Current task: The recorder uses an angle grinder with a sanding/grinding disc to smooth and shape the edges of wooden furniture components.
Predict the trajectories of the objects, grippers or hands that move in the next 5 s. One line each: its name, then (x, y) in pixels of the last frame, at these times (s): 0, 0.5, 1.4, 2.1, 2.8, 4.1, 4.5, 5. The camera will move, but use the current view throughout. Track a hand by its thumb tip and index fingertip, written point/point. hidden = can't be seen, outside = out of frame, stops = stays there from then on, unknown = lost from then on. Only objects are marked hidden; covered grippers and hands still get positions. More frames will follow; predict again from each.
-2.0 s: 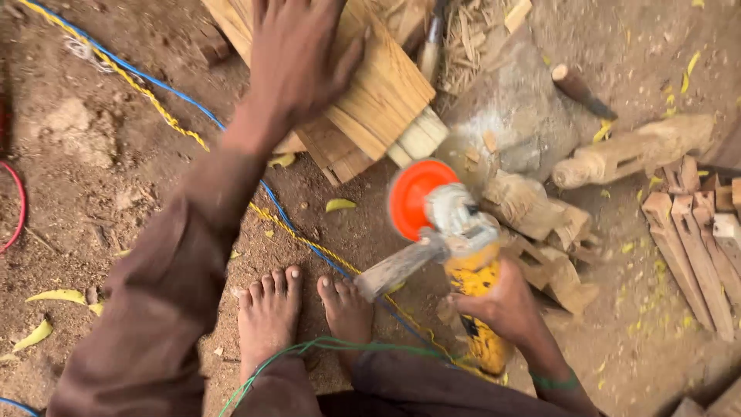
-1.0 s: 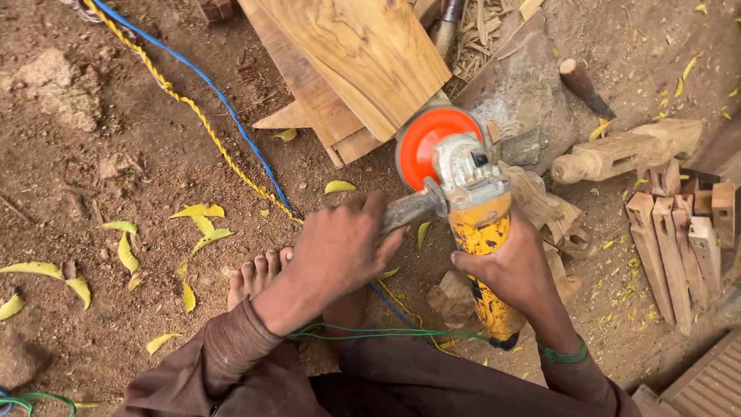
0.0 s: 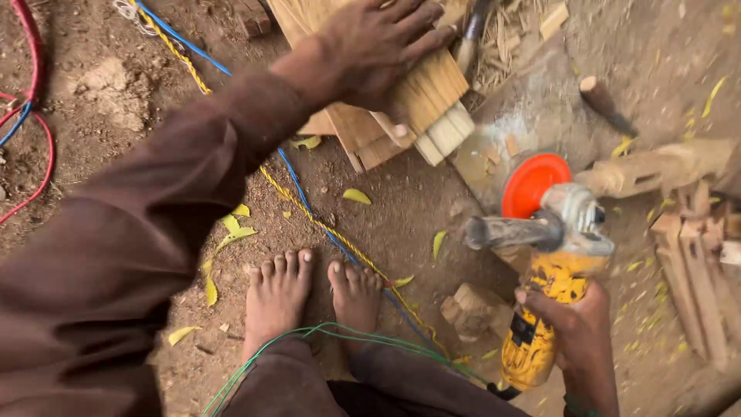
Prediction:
yellow angle grinder with orange disc: (565, 257) (565, 271) (453, 256) (434, 264) (530, 278) (545, 262) (523, 259) (471, 241)
golden dark-grained plank with pale tenon: (367, 56) (350, 50) (401, 72) stops
pale brown plank with tenon: (353, 130) (353, 130) (353, 130) (353, 130) (331, 60) (261, 62) (244, 77) (245, 82)
right hand: (524, 294)/(535, 270) (536, 302)/(543, 276) (448, 306)/(451, 259) (426, 303)/(431, 252) (497, 318)/(508, 289) (521, 295)/(525, 264) (497, 295)/(503, 262) (452, 279)/(462, 240)

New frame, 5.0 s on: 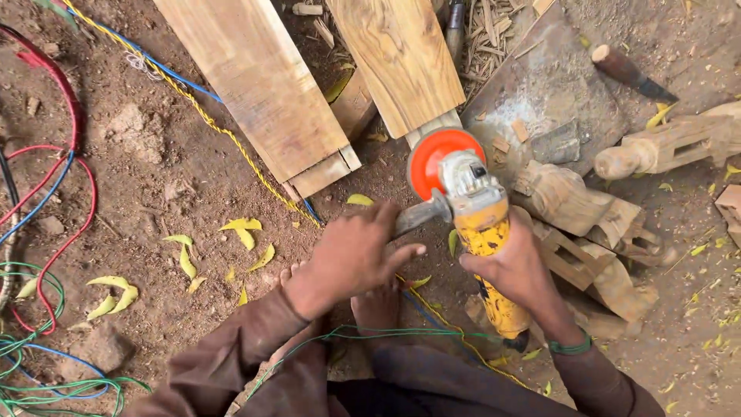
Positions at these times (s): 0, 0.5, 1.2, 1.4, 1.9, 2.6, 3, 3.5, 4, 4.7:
yellow angle grinder with orange disc: (479, 218) (480, 213) (485, 214) (481, 212) (491, 243) (492, 227) (492, 218) (479, 237) (494, 219) (490, 219)
left hand: (416, 234)/(393, 201) (414, 234)/(400, 199) (417, 233)/(402, 207) (418, 233)/(404, 208) (426, 258)/(412, 231) (428, 240)/(417, 216) (419, 235)/(406, 211) (411, 254)/(395, 231) (428, 237)/(413, 214) (429, 238)/(414, 213)
right hand: (465, 258)/(475, 220) (463, 251)/(478, 208) (469, 258)/(482, 214) (468, 253)/(484, 214) (473, 283)/(487, 242) (470, 267)/(480, 239) (467, 260)/(474, 230) (460, 281)/(476, 232) (477, 262)/(499, 221) (474, 260)/(488, 225)

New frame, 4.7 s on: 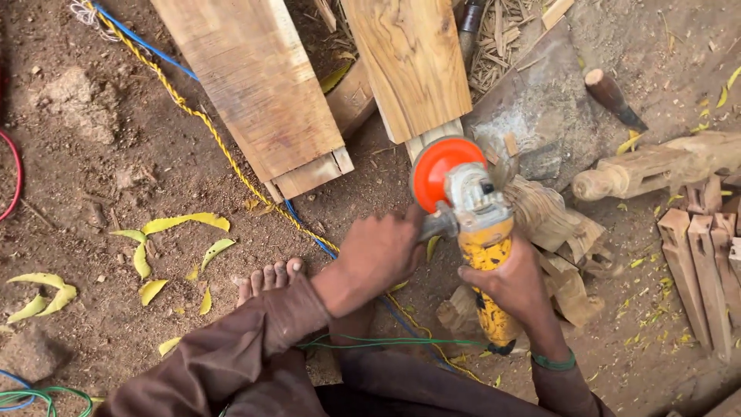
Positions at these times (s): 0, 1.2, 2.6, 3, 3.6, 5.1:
yellow angle grinder with orange disc: (484, 231) (488, 226) hidden (494, 239) (473, 243) (482, 230)
left hand: (425, 247)/(411, 221) (425, 236)/(413, 215) (360, 229)/(350, 217) (412, 303)/(400, 260) (409, 248)/(391, 222) (414, 241)/(396, 214)
right hand: (466, 269)/(479, 235) (466, 264)/(484, 230) (389, 253)/(385, 225) (467, 275)/(478, 248) (446, 272)/(465, 241) (458, 265)/(476, 227)

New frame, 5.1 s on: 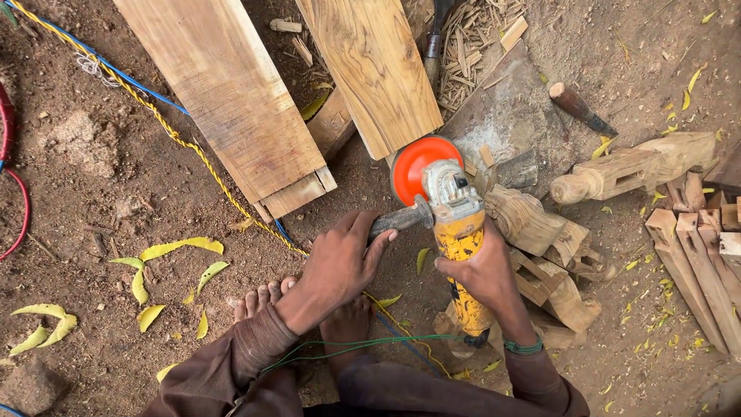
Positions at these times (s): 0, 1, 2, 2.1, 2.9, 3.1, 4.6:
yellow angle grinder with orange disc: (457, 224) (441, 230) (489, 252) (481, 250) (469, 239) (480, 228) (477, 231)
left hand: (391, 235)/(374, 212) (374, 249)/(361, 223) (412, 262)/(402, 224) (401, 261)/(392, 227) (391, 252)/(379, 218) (397, 242)/(382, 210) (400, 259)/(384, 227)
right hand: (440, 261)/(455, 224) (427, 267)/(443, 225) (462, 282)/(472, 263) (454, 281)/(466, 259) (448, 272)/(466, 239) (456, 266)/(468, 238) (460, 272)/(473, 235)

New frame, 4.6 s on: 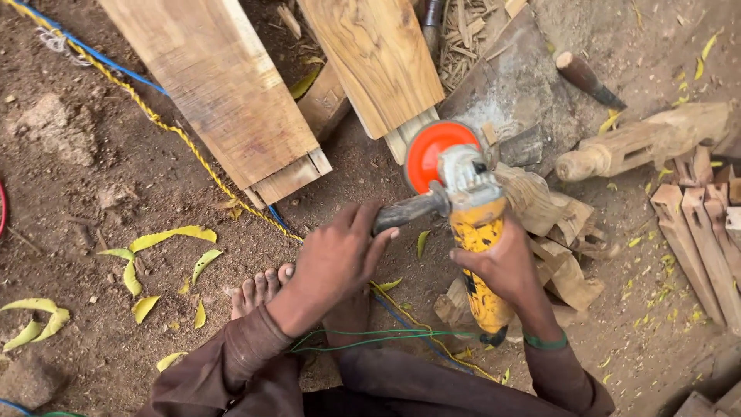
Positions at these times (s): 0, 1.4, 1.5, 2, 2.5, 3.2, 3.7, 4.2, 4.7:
yellow angle grinder with orange disc: (476, 211) (455, 226) (463, 231) (458, 221) (461, 228) (459, 209) (474, 203) (447, 210) (488, 190)
left hand: (396, 239)/(381, 206) (395, 242)/(361, 227) (400, 246)/(366, 232) (400, 239)/(362, 225) (397, 242)/(359, 233) (397, 231)/(360, 220) (411, 221)/(373, 210) (384, 235)/(348, 226) (429, 205)/(389, 193)
right hand: (456, 252)/(471, 215) (439, 259)/(461, 226) (443, 266)/(457, 232) (442, 259)/(456, 220) (444, 261)/(460, 220) (442, 250)/(458, 209) (454, 244)/(463, 211) (433, 254)/(450, 207) (466, 231)/(480, 194)

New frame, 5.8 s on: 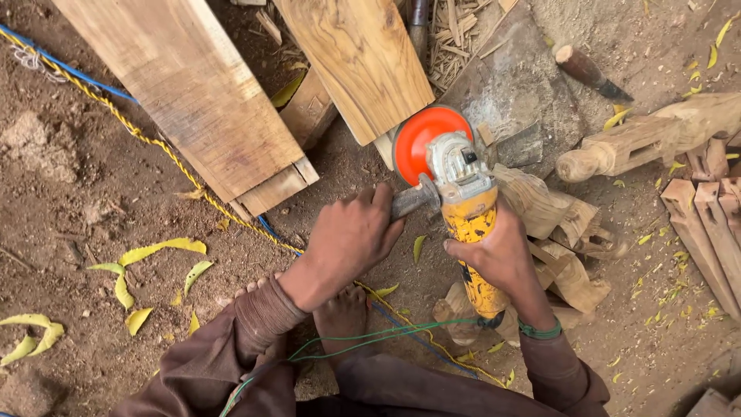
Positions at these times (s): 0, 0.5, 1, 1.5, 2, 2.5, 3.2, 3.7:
yellow angle grinder with orange disc: (468, 204) (473, 240) (471, 216) (479, 232) (465, 225) (458, 223) (454, 216) (450, 222)
left hand: (402, 222)/(379, 201) (409, 254)/(387, 233) (406, 237)/(383, 217) (409, 246)/(388, 227) (403, 242)/(381, 222) (396, 248)/(376, 226) (392, 239)/(370, 220) (391, 248)/(371, 225)
right hand: (450, 241)/(467, 204) (453, 277)/(465, 244) (451, 257)/(465, 229) (457, 270)/(469, 236) (451, 262)/(471, 224) (443, 262)/(462, 220) (440, 257)/(461, 218) (437, 260)/(456, 218)

